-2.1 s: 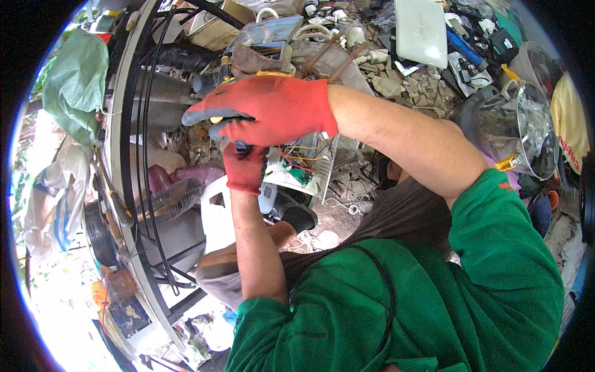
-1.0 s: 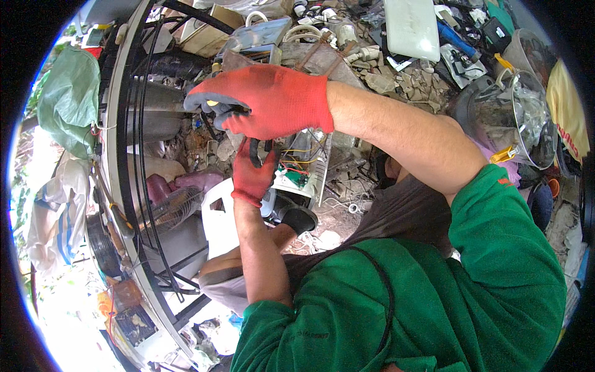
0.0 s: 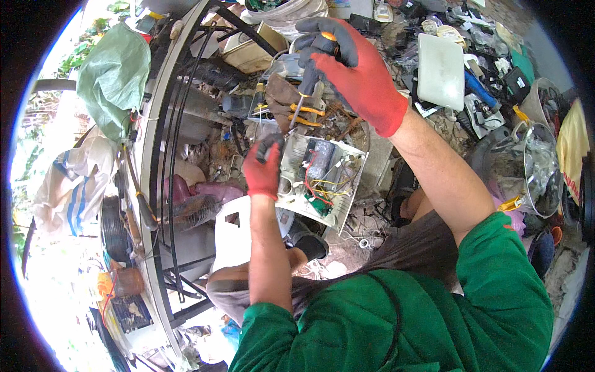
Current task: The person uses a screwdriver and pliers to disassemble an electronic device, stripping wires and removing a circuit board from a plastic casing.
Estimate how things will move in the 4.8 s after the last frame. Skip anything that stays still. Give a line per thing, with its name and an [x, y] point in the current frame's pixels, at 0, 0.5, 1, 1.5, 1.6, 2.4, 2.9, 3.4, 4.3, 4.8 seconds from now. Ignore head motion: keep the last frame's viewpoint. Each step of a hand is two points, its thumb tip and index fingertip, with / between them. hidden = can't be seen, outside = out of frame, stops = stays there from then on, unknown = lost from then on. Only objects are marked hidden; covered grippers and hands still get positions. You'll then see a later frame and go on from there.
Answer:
screwdriver with black and yellow handle: [309, 82] [344, 77] [322, 76] [298, 143] [297, 149] [304, 145] [304, 144] [302, 156] [312, 151] [328, 99]
small white electrical component: hidden hidden [270, 149] [262, 158] [268, 160] [277, 167] [275, 166] [276, 169] [288, 163] hidden
left hand: [277, 143]/[273, 137] [293, 177]/[291, 152] [267, 164]/[269, 150] [255, 172]/[261, 158] [264, 173]/[263, 159] [268, 182]/[262, 168] [269, 187]/[257, 168] [266, 187]/[247, 173] [284, 177]/[276, 167] [204, 75]/[207, 71]
right hand: [319, 59]/[308, 30] [322, 50]/[313, 30] [315, 91]/[306, 82] [298, 166]/[276, 133] [296, 173]/[274, 141] [299, 172]/[283, 157] [296, 168]/[281, 157] [298, 180]/[278, 155] [309, 169]/[295, 152] [321, 111]/[309, 88]

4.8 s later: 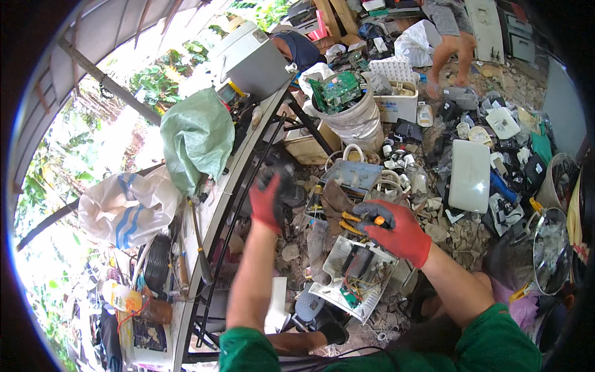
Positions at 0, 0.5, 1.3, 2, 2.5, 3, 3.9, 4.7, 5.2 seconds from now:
screwdriver with black and yellow handle: [374, 221] [374, 210] [434, 225] hidden hidden [436, 176] [390, 228] [366, 271] [357, 274]
left hand: [279, 174]/[281, 170] [215, 108]/[220, 110] [214, 171]/[207, 153] unknown
right hand: [368, 230]/[361, 210] [369, 220]/[365, 202] [434, 231]/[435, 232] [423, 253]/[422, 251] [421, 252]/[420, 249] [433, 178]/[433, 168] [389, 171]/[383, 163] [374, 277]/[367, 255] [368, 281]/[358, 270]

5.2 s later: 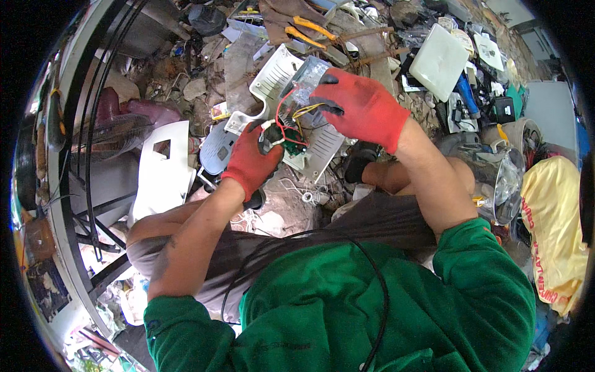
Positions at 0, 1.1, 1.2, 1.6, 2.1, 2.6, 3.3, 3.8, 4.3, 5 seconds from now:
screwdriver with black and yellow handle: [314, 102] [351, 87] [352, 87] [342, 103] [367, 94] [373, 80] [350, 122] [367, 87] [368, 86] [427, 51]
green circuit board with wires: [289, 141] [297, 129] [299, 132] [286, 126] [271, 136] [286, 157] [276, 131] [258, 124] [284, 163] [294, 138]
left hand: [281, 146]/[266, 123] [305, 159]/[308, 129] [303, 156]/[299, 135] [301, 125]/[307, 112] [285, 139]/[287, 119] [281, 153]/[295, 122] [280, 138]/[286, 89] [266, 133]/[263, 85] [280, 168]/[300, 147] [299, 162]/[309, 137]
right hand: [329, 116]/[317, 96] [382, 104]/[369, 82] [385, 102]/[373, 86] [361, 122]/[346, 98] [379, 104]/[371, 86] [380, 85]/[374, 67] [356, 135]/[336, 115] [374, 96]/[360, 70] [381, 87]/[373, 71] [431, 57]/[424, 32]

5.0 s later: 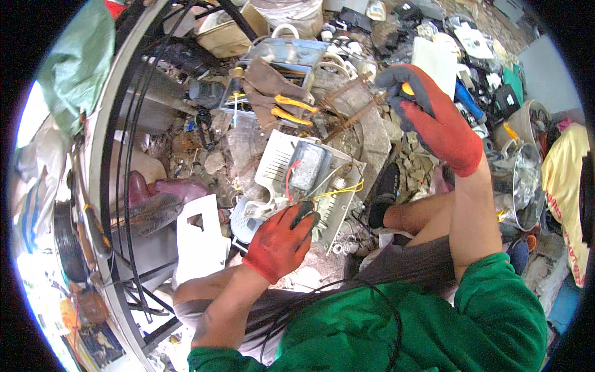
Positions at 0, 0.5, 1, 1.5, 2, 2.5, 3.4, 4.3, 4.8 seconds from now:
screwdriver with black and yellow handle: [402, 95] [365, 33] [336, 63] [328, 65] stops
orange-handled cutting pliers: [288, 108] [288, 108] [288, 108] [288, 108] [276, 88] [353, 110] [379, 149] [365, 152] [366, 154]
green circuit board with wires: [303, 215] [296, 204] hidden hidden hidden [300, 217] stops
left hand: [309, 239]/[313, 215] [320, 235]/[317, 209] [317, 231]/[313, 204] [318, 235]/[313, 207] [333, 211]/[334, 180] [336, 161]/[331, 143] [314, 127]/[312, 115] stops
right hand: [403, 108]/[389, 80] [350, 30]/[361, 16] [340, 61]/[346, 45] [319, 126]/[315, 90] [290, 118]/[279, 90] [355, 115]/[349, 115] [403, 170]/[381, 143] [393, 161]/[362, 146] [383, 165]/[371, 138]

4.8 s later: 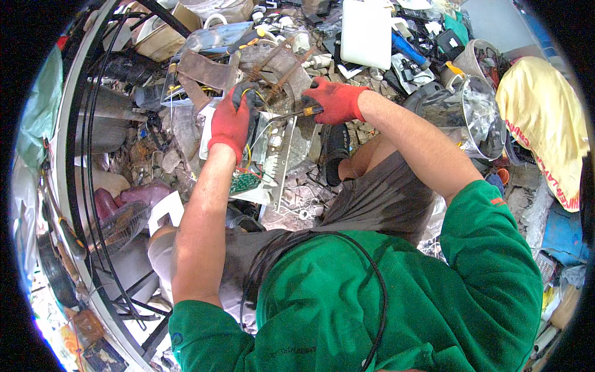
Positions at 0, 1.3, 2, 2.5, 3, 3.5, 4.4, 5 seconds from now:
orange-handled cutting pliers: [303, 112] [308, 115] [308, 112] [316, 108] [315, 107] [313, 110] [302, 107] [303, 106]
left hand: [245, 95]/[244, 86] [237, 98]/[234, 90] [241, 96]/[235, 87] [240, 96]/[233, 88] [241, 95]/[234, 86] [241, 96]/[236, 87] [232, 99]/[231, 90] [234, 98]/[230, 89]
right hand: [321, 118]/[306, 96] [316, 122]/[317, 108] [325, 117]/[310, 102] [328, 110]/[313, 95] [325, 111]/[308, 94] [327, 113]/[309, 96] [323, 110]/[301, 95] [320, 107]/[296, 94]

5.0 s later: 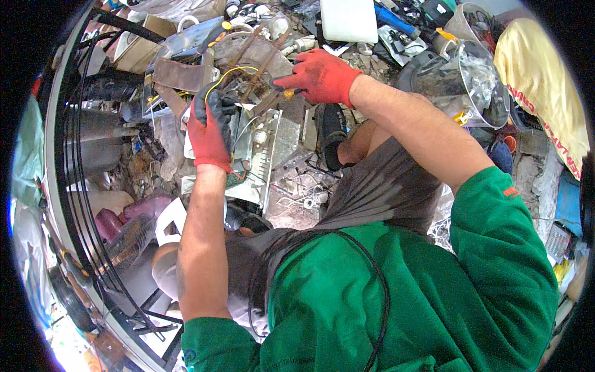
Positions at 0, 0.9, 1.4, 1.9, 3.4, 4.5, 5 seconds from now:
orange-handled cutting pliers: [284, 95] [288, 102] [292, 76] [300, 60] [236, 159] [250, 112] [245, 123]
green circuit board with wires: [236, 178] [236, 178] [236, 178] [230, 180] [203, 210] [208, 158] [193, 158]
left hand: [208, 101]/[204, 91] [210, 102]/[206, 93] [189, 103]/[194, 95] [183, 119]/[188, 109] [123, 262]/[168, 274] [193, 178]/[194, 152] [198, 178]/[184, 161]
right hand: [304, 92]/[276, 83] [300, 108]/[300, 93] [293, 88]/[301, 84] [302, 74]/[302, 59] [224, 183]/[211, 171] [233, 151]/[224, 123] [231, 164]/[223, 137]

